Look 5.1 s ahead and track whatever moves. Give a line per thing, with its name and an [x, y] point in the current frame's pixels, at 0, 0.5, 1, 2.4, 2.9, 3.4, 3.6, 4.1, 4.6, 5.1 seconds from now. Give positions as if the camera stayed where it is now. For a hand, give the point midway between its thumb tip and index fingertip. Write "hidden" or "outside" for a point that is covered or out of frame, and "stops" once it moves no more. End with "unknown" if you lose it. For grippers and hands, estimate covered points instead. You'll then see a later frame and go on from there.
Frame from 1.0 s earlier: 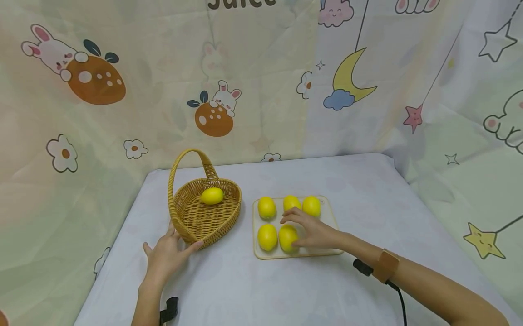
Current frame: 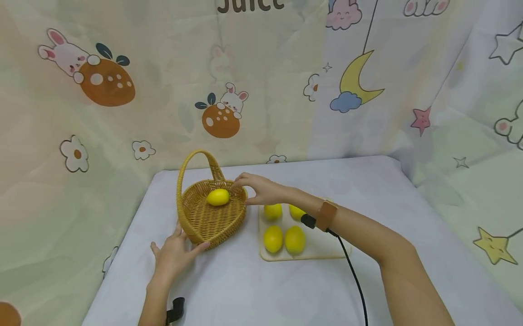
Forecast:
yellow lemon: [218, 197] [217, 197] [216, 198] [221, 202] [258, 192] [285, 194] [293, 200] [319, 216] [324, 233] [324, 237]
right hand: [238, 198] [212, 198] [214, 202] [216, 207] [254, 196] [282, 198] [292, 203] [318, 220] [323, 238] [323, 244]

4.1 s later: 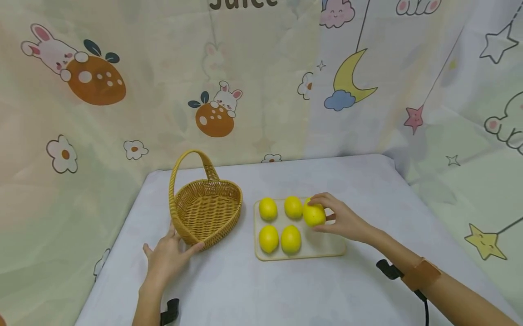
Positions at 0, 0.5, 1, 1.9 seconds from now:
yellow lemon: [314, 215] [319, 231] [319, 236] [318, 237]
right hand: [312, 219] [318, 237] [318, 242] [316, 244]

